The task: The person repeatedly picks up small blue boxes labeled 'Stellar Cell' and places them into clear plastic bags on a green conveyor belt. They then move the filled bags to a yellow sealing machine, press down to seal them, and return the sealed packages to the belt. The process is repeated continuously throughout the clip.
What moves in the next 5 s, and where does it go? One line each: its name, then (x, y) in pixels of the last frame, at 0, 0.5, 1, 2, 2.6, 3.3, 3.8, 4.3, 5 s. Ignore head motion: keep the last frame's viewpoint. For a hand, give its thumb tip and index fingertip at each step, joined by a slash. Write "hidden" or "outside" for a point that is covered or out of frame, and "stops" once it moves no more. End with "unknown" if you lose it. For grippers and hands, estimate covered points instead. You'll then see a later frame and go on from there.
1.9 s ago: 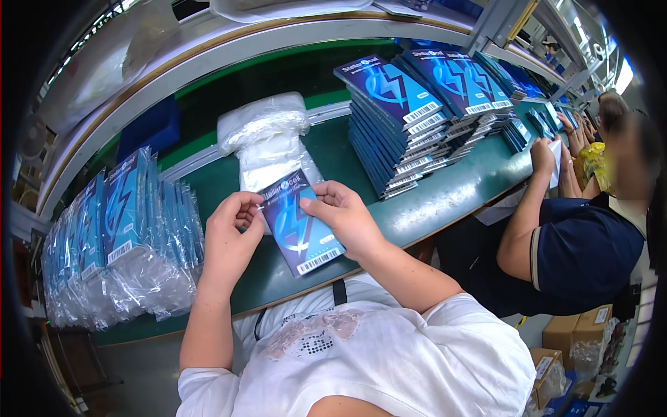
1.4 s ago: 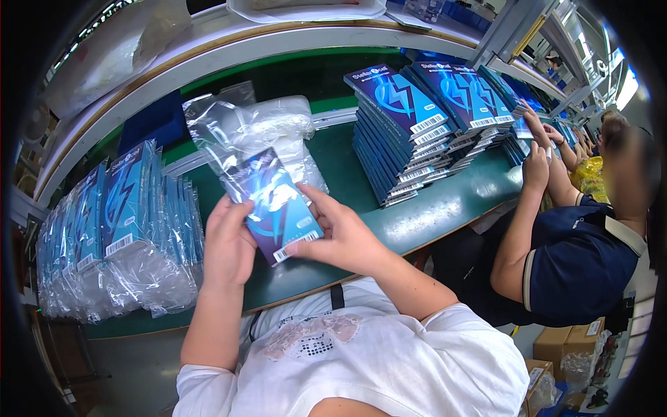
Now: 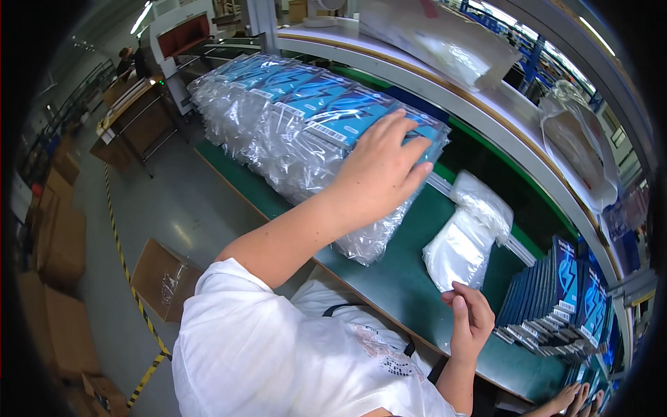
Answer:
left hand: (427, 169)/(426, 141) (367, 152)/(307, 114) (369, 143)/(315, 111) (403, 300)/(408, 292) (392, 271)/(386, 268) (387, 271)/(388, 265) (387, 273)/(386, 267) (256, 213)/(241, 199) (232, 188)/(235, 195)
right hand: (456, 298)/(456, 286) (458, 291)/(453, 283) (445, 283)/(439, 274) (413, 249)/(398, 237) (401, 325)/(412, 297) (396, 323)/(409, 295) (419, 310)/(427, 283) (423, 225)/(424, 219) (394, 304)/(400, 288)

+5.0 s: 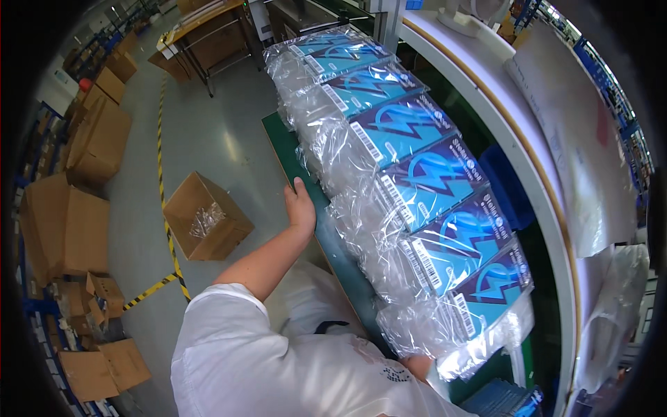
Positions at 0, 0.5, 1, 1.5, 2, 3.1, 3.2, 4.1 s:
double stack of bagged blue boxes: (328, 63) (328, 63) (328, 63) (328, 63) (341, 75) (351, 85) (350, 83) (324, 71)
left hand: (295, 179)/(297, 181) (319, 202)/(316, 201) (195, 216)/(199, 229) (309, 63)/(319, 86) (353, 90)/(358, 103) (362, 95)/(364, 106) (363, 94)/(364, 107) (348, 87)/(347, 106)
right hand: (403, 351)/(414, 336) (413, 330)/(430, 334) (405, 335)/(424, 336) (378, 351)/(387, 368) (308, 161)/(312, 164) (340, 154)/(337, 151) (338, 147)/(335, 145) (290, 161)/(291, 167)

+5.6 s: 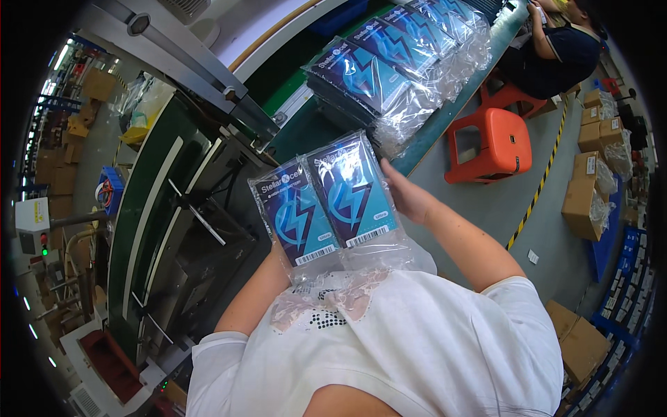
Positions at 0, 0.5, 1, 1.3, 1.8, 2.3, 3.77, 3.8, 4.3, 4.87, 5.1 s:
double stack of bagged blue boxes: (325, 206) (332, 206) (339, 231) (340, 255) (326, 303) (338, 280) (267, 306) (269, 305) (279, 304) (287, 300) (267, 310)
right hand: (381, 161)/(358, 186) (364, 171)/(359, 180) (367, 183)/(356, 191) (353, 192)/(342, 204) (293, 254)/(299, 266) (302, 255)/(311, 264) (218, 275)/(235, 285) (219, 274)/(235, 285) (230, 262)/(248, 267) (235, 255)/(244, 255) (206, 224)/(222, 228)

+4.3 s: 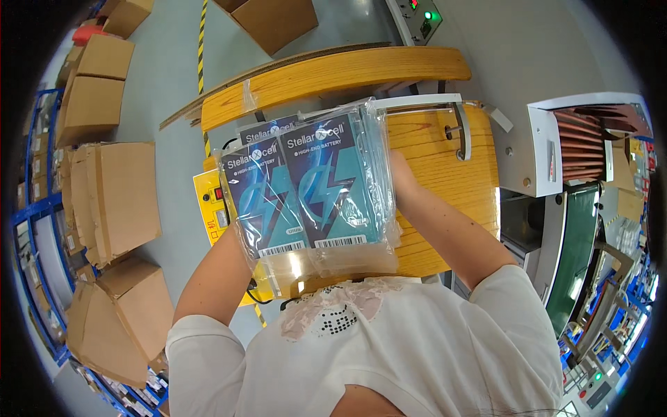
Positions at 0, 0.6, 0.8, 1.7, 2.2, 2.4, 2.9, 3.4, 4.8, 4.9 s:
double stack of bagged blue boxes: (307, 193) (309, 189) (305, 195) (323, 177) (323, 177) (323, 174) (323, 173) (319, 165) (296, 161) (301, 165)
right hand: (366, 145)/(355, 160) (372, 143)/(368, 149) (415, 138)/(404, 142) (368, 127)/(398, 82) (245, 103)/(273, 73) (237, 139)/(254, 118) (360, 46)/(363, 24) (359, 122)/(360, 115) (364, 120)/(355, 121) (339, 129)/(357, 107)

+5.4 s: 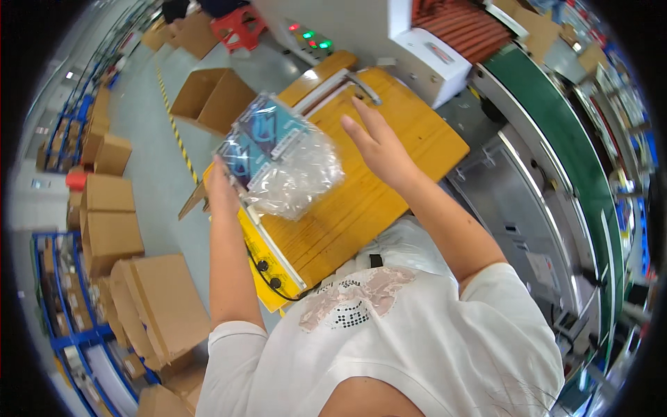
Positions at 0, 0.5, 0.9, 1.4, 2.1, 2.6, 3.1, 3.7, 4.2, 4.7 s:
double stack of bagged blue boxes: (273, 149) (263, 139) stops
left hand: (215, 156)/(231, 153) (496, 283)/(496, 268) (532, 378)/(524, 367) (566, 404)/(554, 398) (578, 399)/(575, 398) (575, 401)/(574, 401) (573, 405)/(573, 403) (572, 409)/(573, 404) (573, 408)/(572, 406) (570, 411)/(568, 410)
right hand: (344, 122)/(356, 103) (460, 339)/(460, 336) (503, 407)/(496, 402) outside (553, 413)/(556, 408) (559, 413)/(560, 411) (553, 412)/(554, 410) (560, 414)/(559, 411) (557, 414)/(557, 411) outside/(554, 416)

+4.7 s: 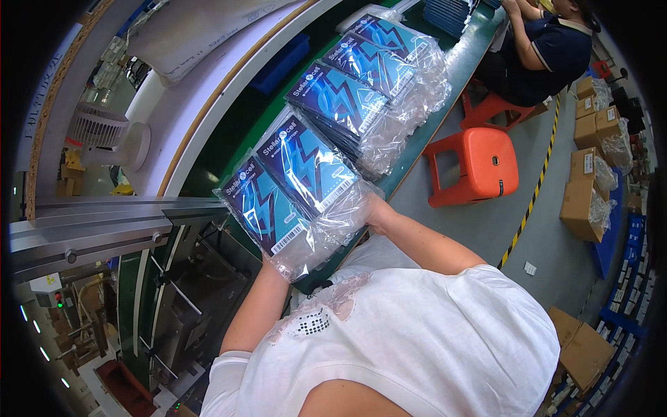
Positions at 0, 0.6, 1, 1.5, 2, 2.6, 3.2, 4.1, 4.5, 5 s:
double stack of bagged blue boxes: (295, 193) (303, 184) (301, 189) (294, 247) (302, 270) (313, 274) (317, 306) (316, 316) (307, 329) (317, 312)
left hand: (290, 210)/(300, 198) (257, 208)/(281, 192) (253, 202)/(285, 186) (274, 249)/(289, 238) (274, 271)/(290, 262) unknown
right hand: (345, 194)/(341, 204) (352, 153)/(340, 153) (324, 149)/(310, 157) (328, 203)/(317, 217) (340, 186)/(335, 211) (326, 214)/(318, 231) (328, 240)/(320, 264) (318, 243)/(314, 272) (293, 274)/(298, 291) (302, 280)/(310, 297)

